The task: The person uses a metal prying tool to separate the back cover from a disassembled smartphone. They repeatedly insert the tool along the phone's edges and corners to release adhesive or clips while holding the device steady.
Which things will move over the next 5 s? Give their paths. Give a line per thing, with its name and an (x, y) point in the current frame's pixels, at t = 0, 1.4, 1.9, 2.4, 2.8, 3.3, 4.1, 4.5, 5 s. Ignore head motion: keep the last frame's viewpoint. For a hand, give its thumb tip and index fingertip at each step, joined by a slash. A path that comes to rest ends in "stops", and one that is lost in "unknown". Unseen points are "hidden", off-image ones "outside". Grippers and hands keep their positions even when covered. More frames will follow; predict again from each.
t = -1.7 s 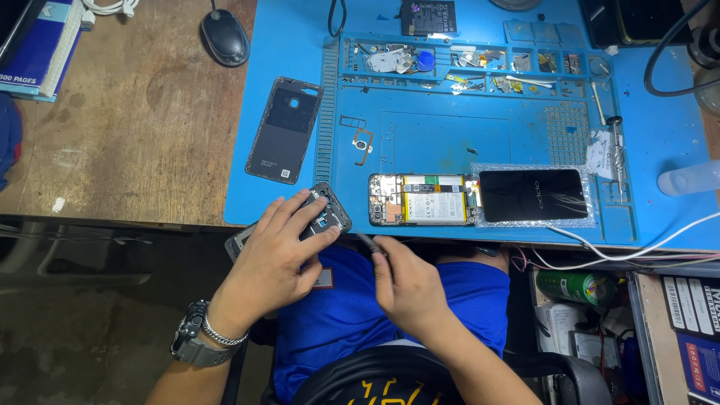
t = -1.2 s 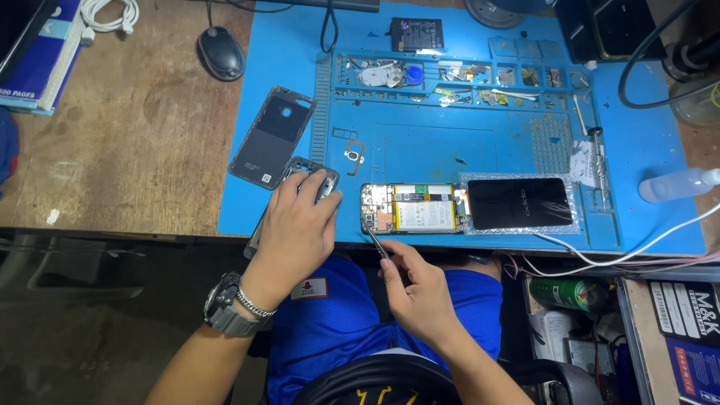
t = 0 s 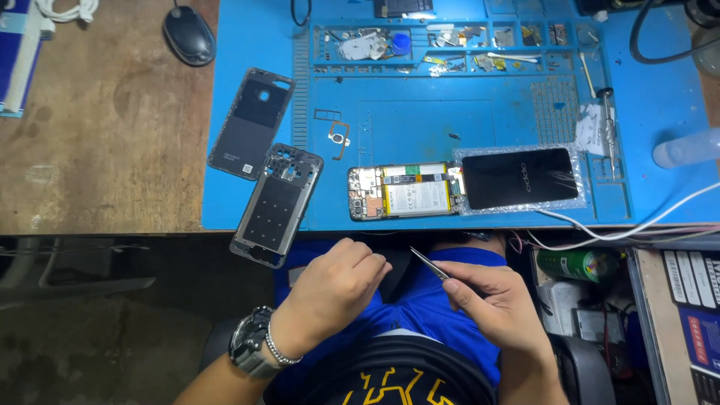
dark phone mid-frame housing: (277, 206) (292, 218) (301, 244) (313, 258) (313, 257) (303, 248) (301, 243) (294, 237) (280, 223)
metal tweezers (prying tool): (435, 270) (384, 244) (360, 230) (357, 233) (355, 230) (357, 221) (355, 224) (359, 225) (360, 236)
left hand: (387, 266)/(370, 276) (313, 240)/(278, 177) (336, 261)/(305, 201) (353, 261)/(323, 212) (354, 261)/(324, 211) (341, 263)/(321, 206) (337, 263)/(322, 207) (326, 263)/(325, 205) (304, 251)/(327, 205)
right hand: (446, 283)/(435, 264) (393, 265)/(387, 233) (373, 256)/(365, 227) (371, 260)/(360, 233) (367, 259)/(357, 231) (373, 246)/(361, 222) (372, 251)/(358, 225) (376, 250)/(360, 223) (381, 266)/(365, 238)

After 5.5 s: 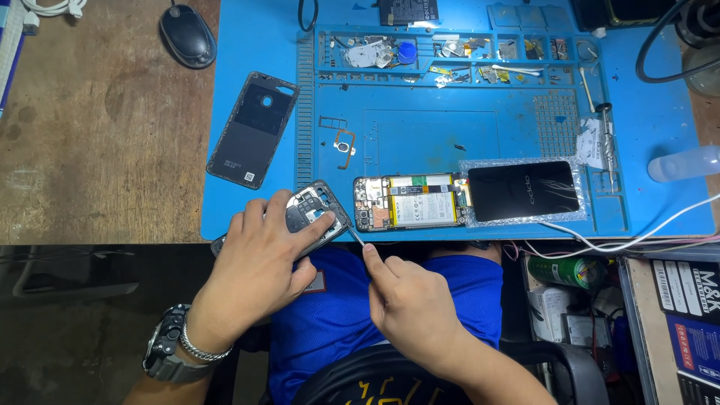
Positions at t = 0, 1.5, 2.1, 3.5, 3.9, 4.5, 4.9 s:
dark phone mid-frame housing: (282, 230) (273, 242) (276, 233) (273, 228) (274, 210) stops
metal tweezers (prying tool): (361, 242) (366, 248) (356, 259) (356, 235) (355, 247) (361, 281) (368, 299)
left hand: (306, 259)/(330, 213) (296, 276)/(326, 236) (296, 262)/(314, 217) (297, 255)/(317, 213) (308, 243)/(326, 213) (339, 280)/(342, 278) (306, 278)/(309, 291)
right hand: (375, 278)/(364, 244) (384, 251)/(377, 242) (374, 276)/(364, 241) (373, 258)/(365, 235) (369, 267)/(362, 247) (367, 292)/(360, 278) (383, 310)/(375, 300)

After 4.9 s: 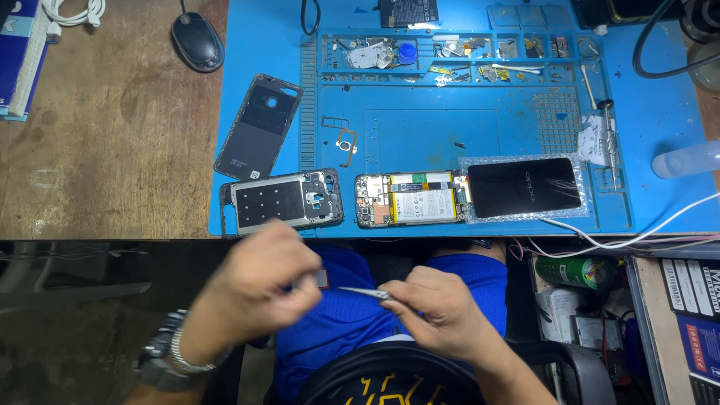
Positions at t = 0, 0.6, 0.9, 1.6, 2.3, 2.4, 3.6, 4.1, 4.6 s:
dark phone mid-frame housing: (281, 202) (283, 204) (282, 203) (280, 209) (282, 214) (282, 214) (288, 240) stops
metal tweezers (prying tool): (370, 292) (365, 240) (358, 233) (361, 241) (362, 245) (356, 251) (358, 237) stops
left hand: (310, 270)/(313, 281) (331, 242)/(311, 216) (329, 229)/(317, 200) (327, 238)/(315, 214) (327, 245)/(321, 219) (327, 243)/(322, 220) (339, 230)/(321, 196) stops
right hand: (385, 303)/(377, 293) (375, 258)/(371, 235) (376, 252)/(367, 234) (377, 253)/(373, 239) (376, 258)/(372, 241) (368, 265)/(368, 246) (370, 268)/(363, 240) stops

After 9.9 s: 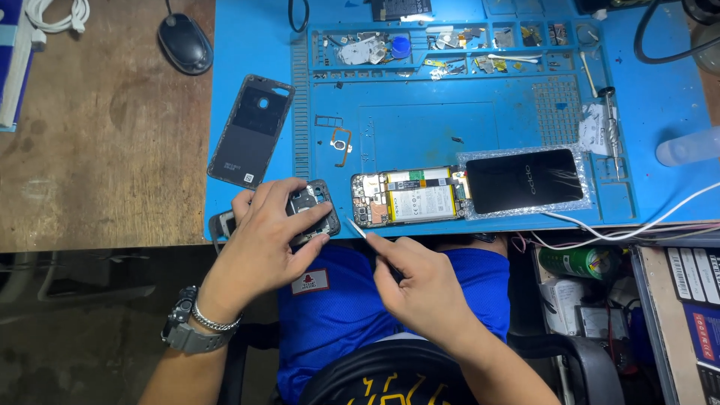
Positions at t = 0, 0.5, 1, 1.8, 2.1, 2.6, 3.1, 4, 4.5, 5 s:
dark phone mid-frame housing: (276, 220) (276, 220) (277, 222) (277, 221) (277, 221) (275, 220) (275, 220) (275, 223) (279, 236) (279, 242)
metal tweezers (prying tool): (364, 237) (358, 241) (358, 227) (350, 233) (356, 242) (354, 241) (357, 237) (355, 237) (361, 247) (355, 240)
left hand: (325, 239)/(332, 211) (342, 235)/(336, 215) (341, 237)/(336, 216) (340, 237)/(336, 215) (341, 237)/(337, 215) (340, 235)/(335, 214) (339, 236)/(336, 215) (331, 243)/(335, 219) (340, 240)/(337, 213) (338, 240)/(336, 215)
right hand: (380, 260)/(365, 236) (379, 269)/(361, 245) (379, 258)/(363, 230) (370, 264)/(354, 235) (376, 271)/(358, 244) (376, 272)/(358, 243) (379, 255)/(357, 240) (373, 253)/(361, 236) (376, 275)/(364, 248) (373, 270)/(355, 243)

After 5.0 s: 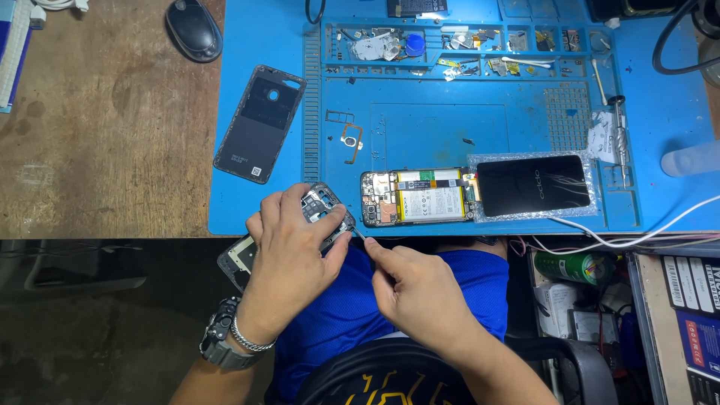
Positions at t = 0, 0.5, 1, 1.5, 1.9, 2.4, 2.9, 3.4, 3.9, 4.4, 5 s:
dark phone mid-frame housing: (287, 237) (287, 239) (286, 239) (289, 233) (289, 229) (286, 224) (284, 220) (285, 221) (285, 219) (285, 220) (282, 210)
left hand: (346, 237)/(345, 212) (347, 238)/(345, 215) (347, 238)/(346, 214) (345, 241)/(348, 215) (345, 238)/(349, 214) (339, 240)/(346, 229) (336, 237)/(347, 226) (337, 240)/(347, 228) (336, 239)/(346, 225) (336, 238)/(347, 225) (346, 240)/(350, 209)
right hand: (381, 269)/(363, 241) (379, 275)/(365, 244) (378, 271)/(362, 238) (381, 267)/(365, 240) (380, 264)/(364, 230) (385, 267)/(369, 239) (381, 266)/(363, 240) (382, 272)/(363, 242) (383, 266)/(364, 240) (375, 256)/(356, 229) (380, 265)/(370, 243)

